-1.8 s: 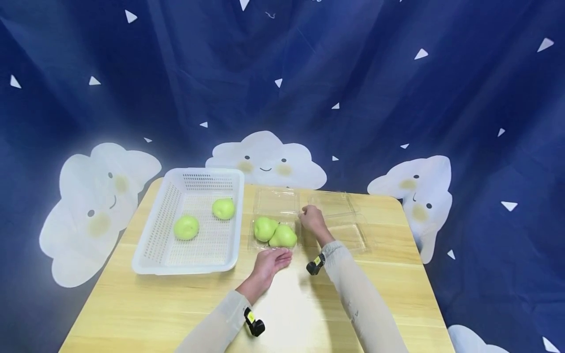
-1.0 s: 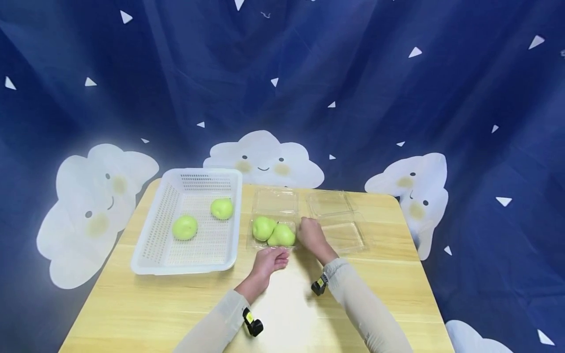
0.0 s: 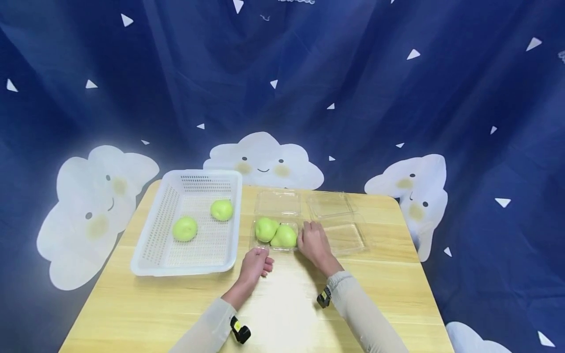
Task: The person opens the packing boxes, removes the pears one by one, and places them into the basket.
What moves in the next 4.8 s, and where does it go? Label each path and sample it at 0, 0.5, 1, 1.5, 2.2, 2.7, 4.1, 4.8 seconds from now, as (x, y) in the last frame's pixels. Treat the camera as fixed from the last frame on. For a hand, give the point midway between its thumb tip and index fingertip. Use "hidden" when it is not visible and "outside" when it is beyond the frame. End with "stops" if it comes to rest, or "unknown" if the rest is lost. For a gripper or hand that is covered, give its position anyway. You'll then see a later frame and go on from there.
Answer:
green pear: (265, 229) (265, 229) (265, 229) (269, 229) (269, 230) (270, 230) (266, 219) (259, 212)
left hand: (266, 254) (271, 262) (273, 250) (268, 234) (270, 229) (270, 230) (266, 220) (260, 213)

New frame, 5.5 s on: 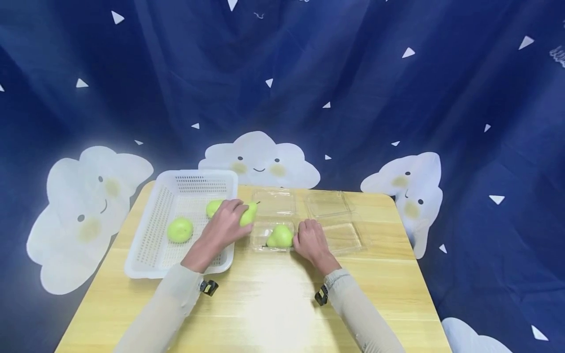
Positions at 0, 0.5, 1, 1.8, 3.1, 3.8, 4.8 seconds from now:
green pear: (246, 215) (227, 216) (220, 222) (214, 232) (212, 232) stops
left hand: (246, 215) (229, 216) (219, 221) (211, 235) (213, 232) (216, 223) (264, 215)

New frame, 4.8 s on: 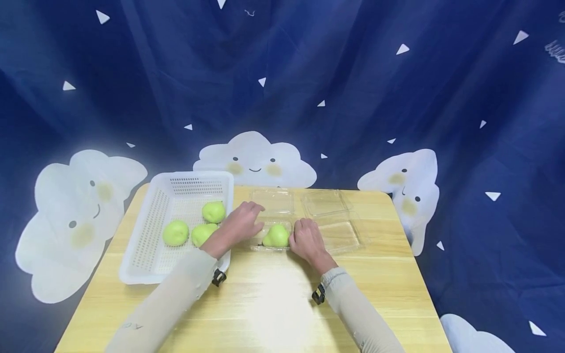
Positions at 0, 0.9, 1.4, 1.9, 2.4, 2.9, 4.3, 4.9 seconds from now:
green pear: (277, 235) (279, 235) (281, 236) (281, 234) (281, 234) (279, 229) (235, 214) (210, 220)
left hand: (260, 216) (281, 232) (283, 236) (284, 236) (283, 236) (280, 230) (236, 214) (210, 218)

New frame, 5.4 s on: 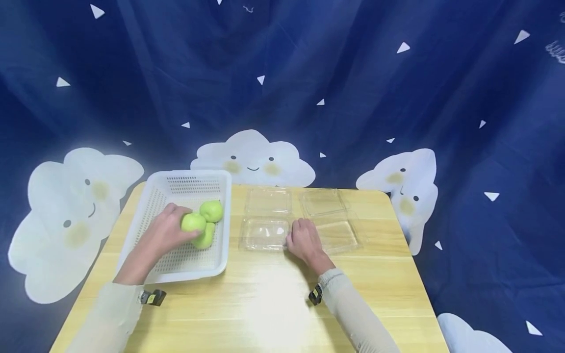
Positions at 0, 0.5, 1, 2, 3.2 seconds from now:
green pear: (192, 224) (185, 234) (183, 243) (183, 252) (183, 253)
left hand: (192, 223) (183, 233) (181, 244) (181, 250) (183, 249)

